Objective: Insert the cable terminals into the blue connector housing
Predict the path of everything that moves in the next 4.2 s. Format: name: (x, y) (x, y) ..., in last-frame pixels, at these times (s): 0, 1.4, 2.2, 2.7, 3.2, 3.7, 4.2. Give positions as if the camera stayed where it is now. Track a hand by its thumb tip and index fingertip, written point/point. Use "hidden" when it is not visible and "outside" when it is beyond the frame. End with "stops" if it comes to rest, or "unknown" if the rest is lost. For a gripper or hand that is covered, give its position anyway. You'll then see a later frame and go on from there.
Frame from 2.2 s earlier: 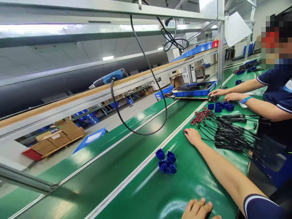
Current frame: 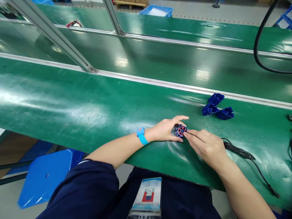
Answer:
blue connector housing: (181, 131) (181, 135) (177, 142) (177, 133) (180, 132) (180, 135) (181, 134)
black cable with red terminals: (237, 151) (238, 151) (252, 161) (237, 157) (239, 154) (236, 152) (236, 152)
left hand: (183, 143)/(189, 118) (182, 146)/(183, 129) (184, 156)/(180, 140) (183, 143)/(178, 130) (185, 146)/(182, 129) (184, 149)/(184, 131) (185, 148)/(181, 133)
right hand: (190, 138)/(185, 134) (180, 142)/(181, 133) (195, 139)/(189, 137) (192, 131)/(185, 126) (192, 129)/(189, 126) stops

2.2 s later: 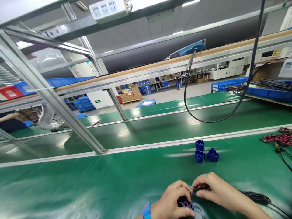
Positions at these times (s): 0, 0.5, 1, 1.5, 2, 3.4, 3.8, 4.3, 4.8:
blue connector housing: (185, 204) (183, 193) (184, 189) (185, 192) (186, 192) (183, 188) (182, 185) stops
black cable with red terminals: (255, 197) (241, 197) (239, 192) (235, 191) (235, 191) (234, 190) (232, 191) (232, 193) (229, 192)
left hand: outside/(189, 201) (193, 205)/(183, 188) (194, 206)/(185, 184) (195, 211)/(188, 186) (195, 210)/(186, 190) (195, 198)/(181, 187) (189, 194)/(180, 184) (187, 196)/(178, 182) (188, 194)/(180, 183)
right hand: (199, 192)/(193, 191) (192, 183)/(185, 179) (192, 180)/(189, 178) (189, 179)/(189, 181) (189, 179)/(188, 178) (185, 188)/(193, 191) (187, 191)/(185, 182) (188, 192)/(183, 186) (185, 189)/(183, 182)

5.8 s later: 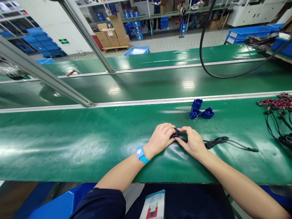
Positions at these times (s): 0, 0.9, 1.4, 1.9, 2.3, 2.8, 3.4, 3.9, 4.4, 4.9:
left hand: (176, 138)/(175, 132) (175, 141)/(171, 127) (174, 142)/(171, 127) (175, 140)/(171, 129) (175, 138)/(174, 130) (174, 140)/(173, 130) (174, 140)/(173, 131) (176, 139)/(171, 130) (174, 138)/(171, 129) (170, 135)/(169, 128)
right hand: (176, 137)/(179, 131) (176, 137)/(173, 130) (177, 137)/(176, 130) (177, 137)/(176, 130) (174, 136)/(179, 130) (173, 137)/(173, 132) (174, 137)/(174, 132) (174, 137)/(174, 129) (173, 137)/(172, 129) (170, 136)/(171, 128)

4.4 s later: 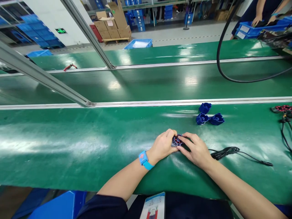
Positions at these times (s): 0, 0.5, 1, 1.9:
black cable with red terminals: (224, 153) (229, 155) (228, 153) (234, 153)
right hand: (179, 146)/(179, 137) (176, 145)/(177, 136) (179, 147)/(185, 137) (183, 140)/(188, 133)

